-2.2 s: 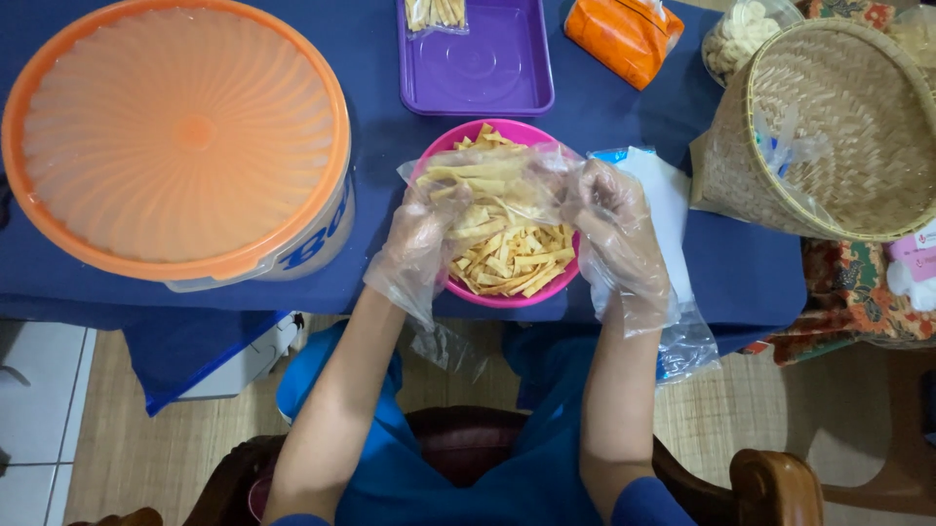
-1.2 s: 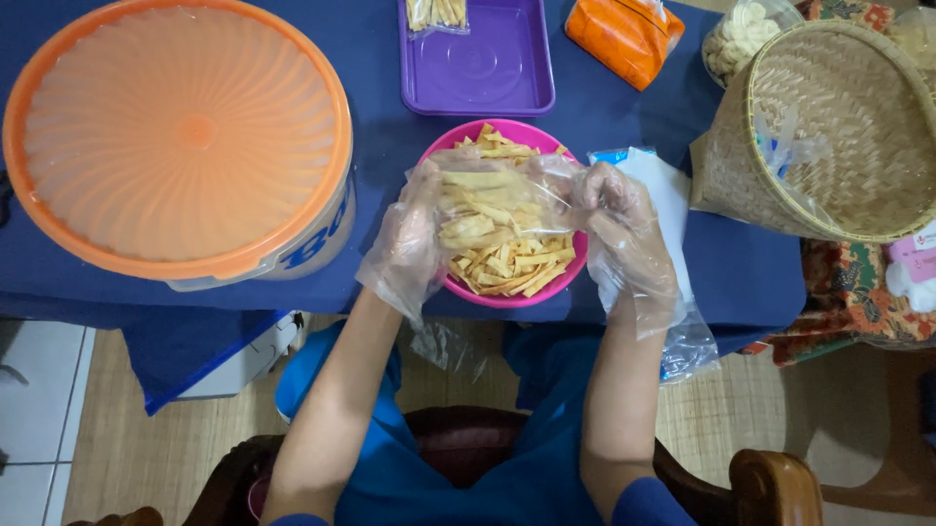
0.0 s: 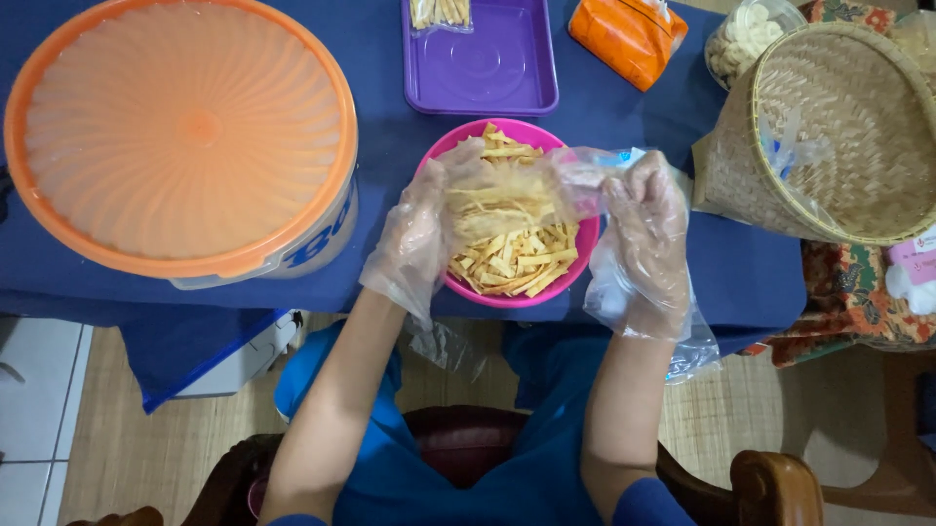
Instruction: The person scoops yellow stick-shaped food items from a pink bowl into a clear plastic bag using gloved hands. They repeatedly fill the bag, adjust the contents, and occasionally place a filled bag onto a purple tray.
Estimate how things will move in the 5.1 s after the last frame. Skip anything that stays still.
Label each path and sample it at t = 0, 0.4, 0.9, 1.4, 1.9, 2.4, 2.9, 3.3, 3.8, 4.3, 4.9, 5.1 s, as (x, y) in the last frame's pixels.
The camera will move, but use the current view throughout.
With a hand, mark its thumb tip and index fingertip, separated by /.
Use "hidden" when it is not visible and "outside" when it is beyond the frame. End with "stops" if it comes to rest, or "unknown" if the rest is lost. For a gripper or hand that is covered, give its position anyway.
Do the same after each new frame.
clear plastic bag of yellow sticks: (512, 196) (514, 185) (505, 154) (479, 139) (474, 140) (478, 143) (475, 141) (494, 153) (517, 189) (513, 191) stops
yellow snack stick: hidden hidden hidden hidden hidden hidden (550, 185) (626, 164) (585, 178) (551, 185) (533, 178) (544, 177)
left hand: (434, 152)/(477, 138) (502, 219)/(480, 159) (476, 184)/(456, 151) (453, 192)/(429, 147) (451, 184)/(429, 143) (459, 175)/(436, 143) (459, 176)/(438, 148) (474, 175)/(447, 145) (499, 210)/(479, 155) (474, 175)/(470, 162) (494, 186)/(469, 152) (490, 174)/(468, 144)
right hand: (612, 181)/(637, 207) (616, 172)/(645, 201) (636, 170)/(678, 155) (524, 205)/(525, 183) (545, 197)/(561, 181) (529, 215)/(534, 182) (534, 206)/(540, 179) (641, 167)/(676, 158) (613, 181)/(644, 175) (579, 181)/(601, 174) (557, 181)/(577, 176) (569, 187)/(591, 172)

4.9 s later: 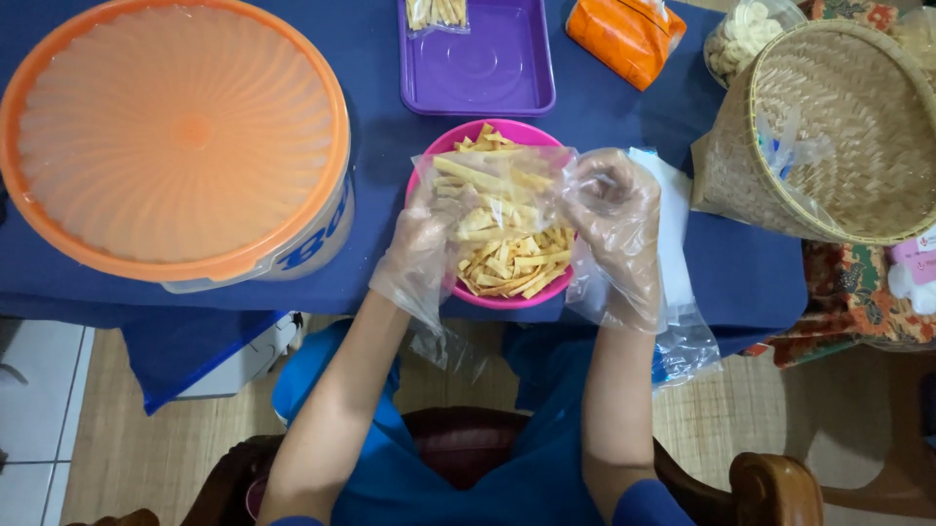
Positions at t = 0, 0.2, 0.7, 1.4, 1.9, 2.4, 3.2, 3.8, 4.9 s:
left hand: (487, 188)/(463, 154) (483, 176)/(462, 146) (443, 146)/(476, 160) (403, 163)/(444, 129) (413, 162)/(456, 128) (422, 151)/(452, 134) (416, 155)/(458, 134) (419, 133)/(451, 127) (494, 216)/(459, 149)
right hand: (550, 182)/(570, 178) (562, 188)/(585, 174) (569, 182)/(569, 166) (565, 206)/(565, 180) (575, 212)/(576, 182) (559, 224)/(563, 185) (536, 216)/(538, 173) (541, 217)/(538, 163) (545, 225)/(576, 129)

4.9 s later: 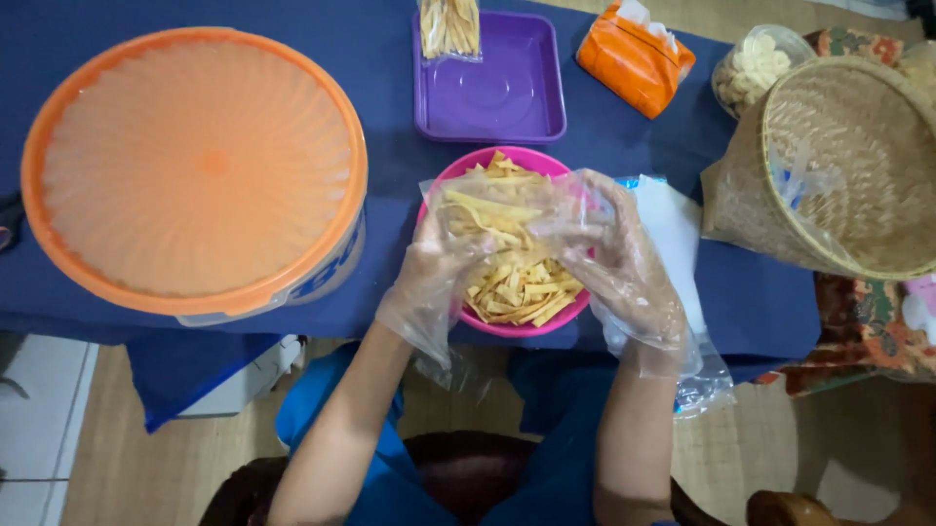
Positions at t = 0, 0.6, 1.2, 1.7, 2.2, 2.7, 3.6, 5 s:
clear plastic bag of yellow sticks: (506, 215) (516, 210) (515, 190) (492, 163) (482, 152) (496, 155) (520, 197) (521, 227)
yellow snack stick: hidden hidden hidden hidden hidden (547, 225) (655, 193) (546, 229)
left hand: (508, 249)/(473, 180) (501, 244)/(460, 182) (480, 214)/(445, 168) (460, 202)/(438, 171) (447, 185)/(434, 165) (468, 187)/(452, 165) (508, 207)/(480, 190) (543, 241)/(490, 185)
right hand: (559, 258)/(590, 164) (580, 243)/(612, 181) (635, 218)/(678, 200) (560, 226)/(560, 204) (545, 230)/(548, 206) (542, 238)/(541, 207) (666, 196)/(687, 207) (580, 238)/(604, 226)

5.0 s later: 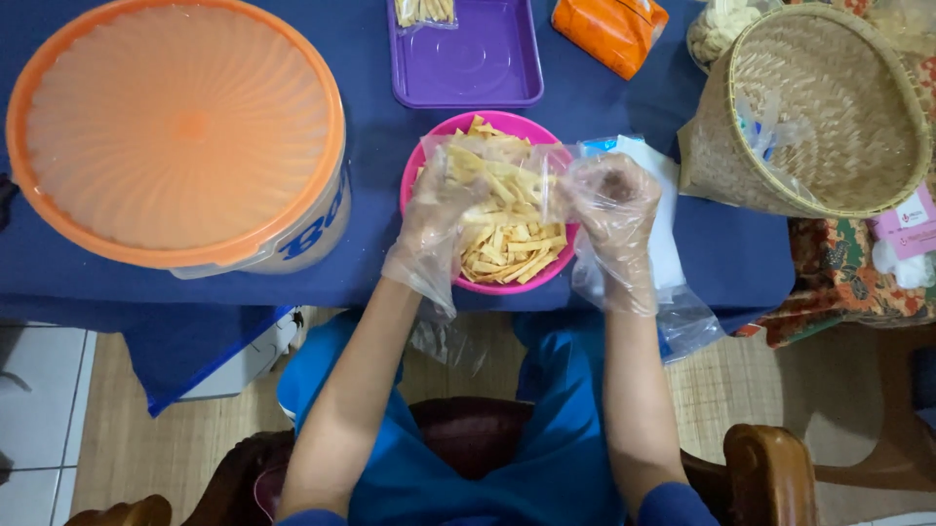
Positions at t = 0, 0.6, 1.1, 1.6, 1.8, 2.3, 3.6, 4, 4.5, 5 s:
clear plastic bag of yellow sticks: (497, 180) (486, 175) (483, 173) (480, 172) (481, 172) (485, 181) (490, 189) (486, 188) (489, 174) (454, 137)
left hand: (517, 190)/(466, 141) (494, 185)/(462, 144) (497, 183)/(464, 141) (482, 178)/(454, 135) (492, 181)/(460, 136) (508, 200)/(473, 153) (477, 220)/(460, 173) (459, 201)/(452, 166) (493, 190)/(463, 144) (427, 140)/(412, 127)
right hand: (553, 187)/(577, 175) (526, 183)/(541, 183) (564, 178)/(565, 179) (560, 178)/(561, 168) (561, 178)/(566, 162) (548, 192)/(545, 195) (585, 203)/(583, 191) (534, 215)/(528, 212) (563, 180)/(576, 178) (582, 167)/(606, 158)

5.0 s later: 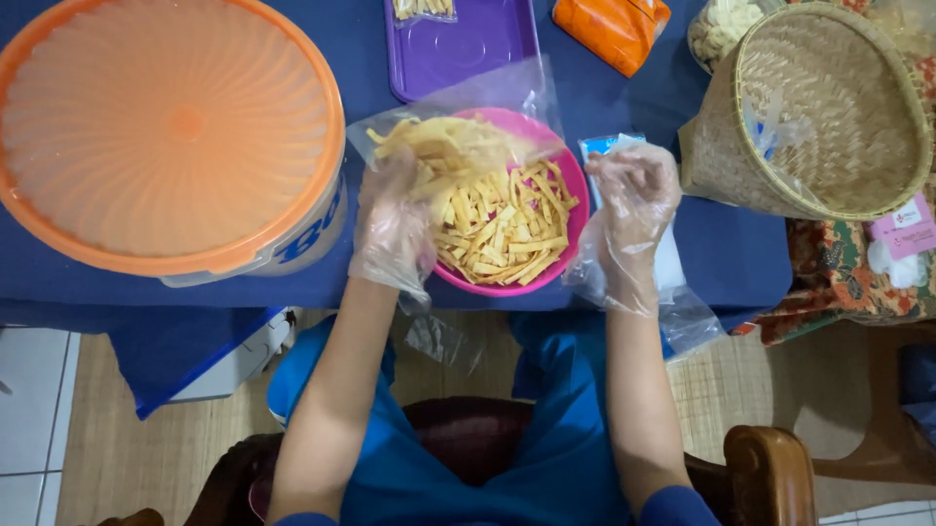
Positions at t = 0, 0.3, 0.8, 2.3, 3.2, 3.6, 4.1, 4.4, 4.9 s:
clear plastic bag of yellow sticks: (456, 134) (452, 128) (474, 138) (498, 184) (493, 180) (492, 185) (492, 190) (488, 184) (477, 186)
yellow snack stick: hidden hidden (518, 181) (529, 175) (516, 170) (495, 172) hidden hidden hidden
left hand: (429, 138)/(413, 124) (411, 122)/(412, 127) (448, 148)/(431, 133) (499, 190)/(467, 145) (475, 181)/(465, 151) (486, 192)/(470, 157) (500, 202)/(479, 163) (481, 181)/(454, 149) (436, 153)/(457, 144)
right hand: (588, 167)/(613, 158) (509, 203)/(510, 173) (504, 198)/(516, 172) (570, 164)/(588, 163) (546, 176)/(563, 176) (540, 176)/(557, 174) (522, 176)/(541, 174) (542, 197)/(537, 190) (502, 200)/(512, 192)

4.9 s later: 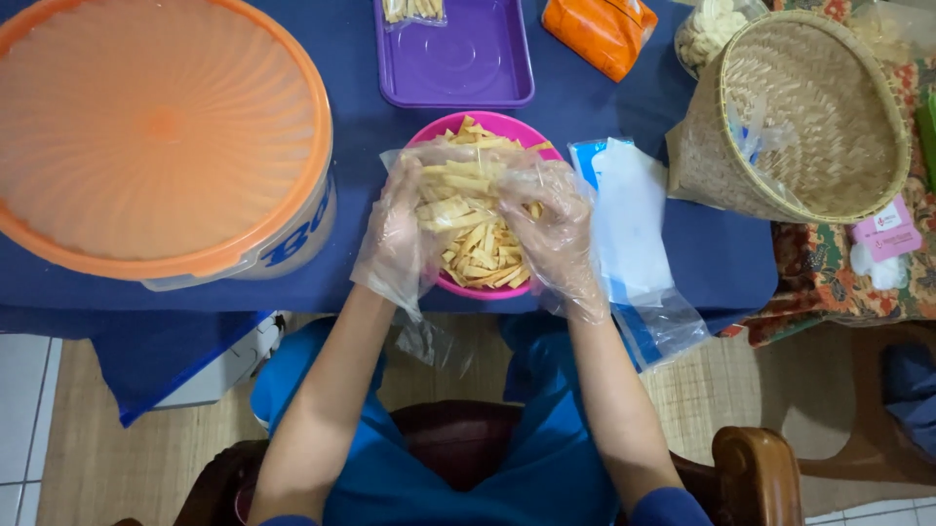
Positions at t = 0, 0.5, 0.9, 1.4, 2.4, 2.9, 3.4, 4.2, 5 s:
clear plastic bag of yellow sticks: (465, 188) (463, 188) (462, 186) (463, 184) (472, 167) (453, 142) (466, 155) (481, 177) (510, 181)
yellow snack stick: hidden hidden hidden hidden hidden hidden (550, 206) (602, 165) (561, 161)
left hand: (423, 155)/(445, 146) (459, 165)/(438, 151) (469, 192)/(437, 152) (472, 209)/(440, 154) (473, 194)/(419, 138) (406, 154)/(393, 140) (429, 151)/(404, 142) (456, 163)/(424, 138) (497, 185)/(469, 137)
right hand: (490, 202)/(500, 195) (482, 195)/(484, 177) (485, 205)/(494, 178) (477, 217)/(507, 188) (554, 180)/(571, 179) (537, 204)/(544, 193) (545, 212)/(545, 197) (642, 180)/(645, 172) (586, 168)/(606, 174)

